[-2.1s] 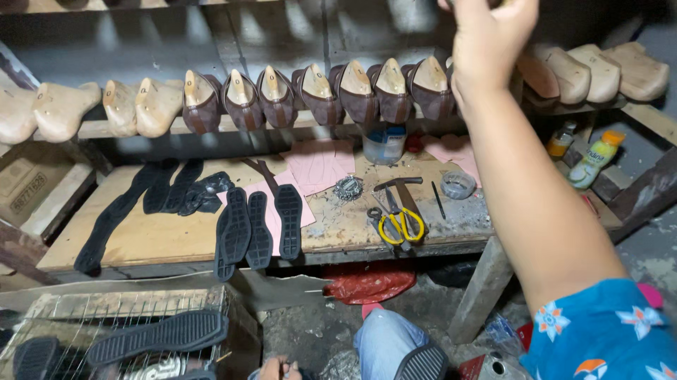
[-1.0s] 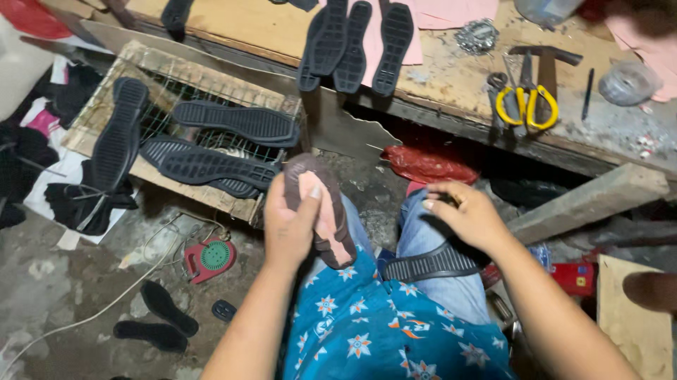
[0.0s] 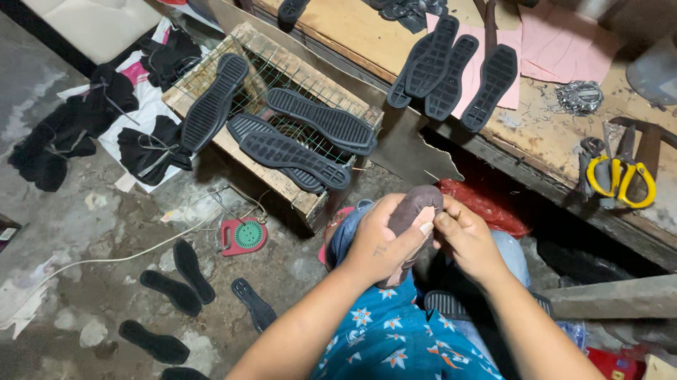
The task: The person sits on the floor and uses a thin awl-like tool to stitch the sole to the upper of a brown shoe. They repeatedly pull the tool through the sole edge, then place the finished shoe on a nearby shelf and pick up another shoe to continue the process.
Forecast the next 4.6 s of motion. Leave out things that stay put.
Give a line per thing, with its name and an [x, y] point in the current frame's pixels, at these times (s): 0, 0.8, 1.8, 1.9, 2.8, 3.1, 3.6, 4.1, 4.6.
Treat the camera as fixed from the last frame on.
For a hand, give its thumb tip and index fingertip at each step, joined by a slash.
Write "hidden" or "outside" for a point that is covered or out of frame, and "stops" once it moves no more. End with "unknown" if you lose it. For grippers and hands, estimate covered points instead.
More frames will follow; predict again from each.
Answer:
brown shoe with pink underside: [410, 230] [363, 227] [355, 221] [353, 221] [351, 229] [355, 201] [353, 204] [355, 214] [331, 250]
black ribbed rubber sole: [294, 158] [297, 127] [362, 209] [360, 208] [359, 208] [339, 232] [337, 237] [335, 237] [370, 167]
thin awl-like tool: [453, 214] [366, 150] hidden hidden hidden [420, 317] [413, 320] [423, 251] [434, 179]
left hand: [429, 226]/[418, 206] [348, 203]/[355, 182] [326, 172]/[345, 167] [324, 169]/[344, 166] [318, 174]/[343, 169] [297, 177]/[338, 166] [298, 176]/[343, 168] [301, 181]/[340, 172] [304, 216]/[315, 207]
right hand: [445, 213]/[422, 204] [344, 154]/[344, 143] [407, 273]/[397, 258] [406, 271]/[397, 255] [405, 275]/[400, 254] [409, 298]/[399, 281] [406, 299]/[389, 286] [413, 286]/[407, 265] [397, 177]/[387, 163]

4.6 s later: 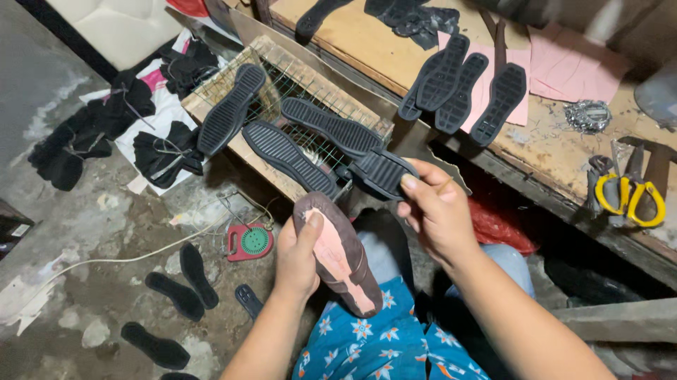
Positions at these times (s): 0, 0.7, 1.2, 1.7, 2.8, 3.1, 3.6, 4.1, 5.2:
brown shoe with pink underside: [338, 253] [375, 237] [401, 230] [405, 225] [407, 206] [407, 196] [411, 183] [406, 186] [405, 211]
black ribbed rubber sole: [379, 174] [299, 159] stops
black ribbed rubber sole: hidden outside outside outside outside outside outside [378, 2] [337, 98]
left hand: [314, 218]/[324, 209] [379, 218]/[382, 205] [416, 207]/[411, 194] [413, 205]/[411, 190] [390, 152]/[390, 150] [384, 75]/[379, 76] [383, 16]/outside [384, 20]/[376, 7] outside/[336, 3]
right hand: [408, 182]/[398, 168] [400, 200]/[384, 195] [424, 212]/[417, 191] [430, 203]/[419, 185] [423, 191]/[419, 170] [417, 186]/[415, 168] [415, 200]/[416, 180] [413, 202]/[412, 184] [413, 196]/[412, 174]

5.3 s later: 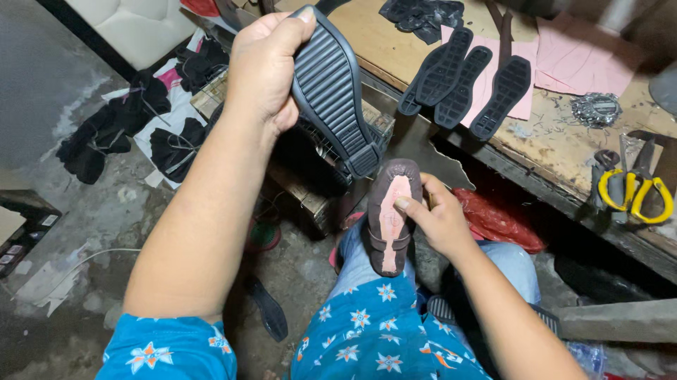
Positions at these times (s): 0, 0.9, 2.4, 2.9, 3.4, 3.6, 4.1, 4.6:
brown shoe with pink underside: [392, 216] [398, 212] [384, 200] [386, 195] [376, 187] [377, 188] [375, 190] [369, 187]
black ribbed rubber sole: [333, 97] [353, 153] [365, 198] [368, 195] [393, 206] [392, 203] [390, 200] [376, 178]
thin awl-like tool: hidden hidden [400, 258] [403, 259] hidden hidden hidden [411, 246]
left hand: [306, 15]/[316, 22] [349, 76]/[359, 82] [363, 150]/[365, 152] [363, 146]/[362, 142] [388, 171]/[383, 140] [396, 178]/[387, 142] [395, 175]/[387, 143] [382, 166]/[372, 145]
right hand: [402, 203]/[401, 181] [403, 197]/[404, 177] [377, 272]/[398, 227] [382, 267]/[405, 227] [398, 269]/[425, 238] [395, 267]/[423, 236] [392, 265]/[418, 230] [386, 247]/[411, 213]

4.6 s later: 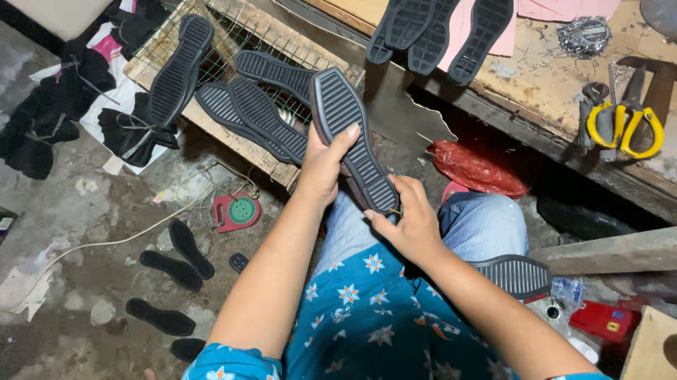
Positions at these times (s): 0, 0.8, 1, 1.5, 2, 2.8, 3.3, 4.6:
brown shoe with pink underside: [344, 153] [351, 156] [354, 160] [359, 164] [358, 161] [351, 161] [351, 162] [357, 167]
black ribbed rubber sole: [352, 140] [357, 143] [359, 149] [364, 153] [361, 152] [364, 154] [368, 154] [362, 155]
thin awl-like tool: [395, 212] [407, 213] [410, 216] hidden hidden [409, 221] hidden hidden
left hand: [356, 128]/[343, 104] [368, 149]/[362, 132] [367, 151]/[365, 138] [374, 151]/[369, 138] [370, 156]/[366, 138] [357, 163]/[365, 138] [348, 153]/[365, 135] [375, 168]/[364, 149]
right hand: [369, 215]/[392, 177] [376, 224]/[394, 182] [384, 227]/[394, 187] [396, 218]/[399, 192] [406, 215]/[407, 187] [384, 222]/[387, 193] [385, 221]/[388, 189] [393, 223]/[396, 203]

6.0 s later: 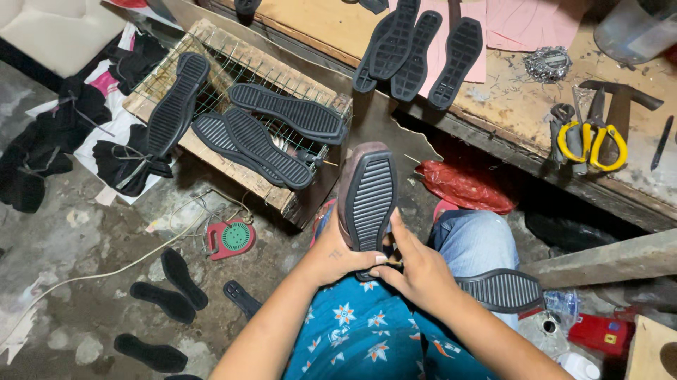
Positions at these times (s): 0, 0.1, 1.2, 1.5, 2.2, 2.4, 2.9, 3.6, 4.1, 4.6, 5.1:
brown shoe with pink underside: [354, 203] [354, 203] [357, 191] [356, 193] [355, 191] [355, 191] [349, 188] [348, 188] stops
black ribbed rubber sole: [369, 211] [369, 211] [345, 186] [345, 188] [347, 186] [347, 186] [347, 180] [347, 177] [349, 176] [354, 175] [357, 177]
thin awl-like tool: [394, 261] [393, 261] [408, 215] [393, 219] [397, 221] [395, 222] [396, 229] [397, 238] [395, 241] [393, 248] [389, 250]
left hand: [382, 259]/[367, 194] [382, 259]/[366, 192] [367, 227]/[363, 187] [368, 227]/[365, 190] [365, 224]/[367, 186] [364, 223]/[365, 187] [363, 207]/[366, 192] [363, 200]/[366, 200] [365, 198]/[369, 200] [374, 199]/[374, 195] [377, 201]/[374, 194]
right hand: [375, 274]/[397, 208] [375, 274]/[397, 209] [406, 220]/[401, 211] [392, 225]/[386, 211] [396, 225]/[390, 219] [392, 228]/[386, 220] [393, 234]/[390, 229] [393, 243]/[389, 239] [393, 246]/[389, 242] [387, 253]/[384, 245] [382, 254]/[384, 248]

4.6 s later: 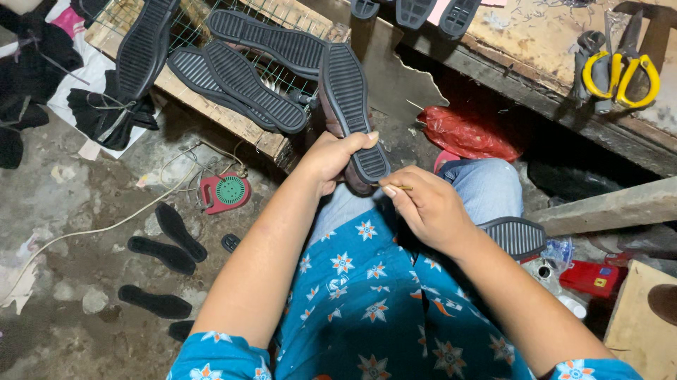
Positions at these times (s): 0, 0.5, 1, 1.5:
thin awl-like tool: [396, 187] [391, 189] [385, 176] [403, 172]
left hand: [374, 136]/[374, 134] [378, 139]/[374, 132] [384, 140]/[353, 128] [383, 142]/[362, 128]
right hand: [388, 192]/[385, 184] [383, 194]/[385, 187] [378, 181]/[379, 172] [397, 176]/[393, 170]

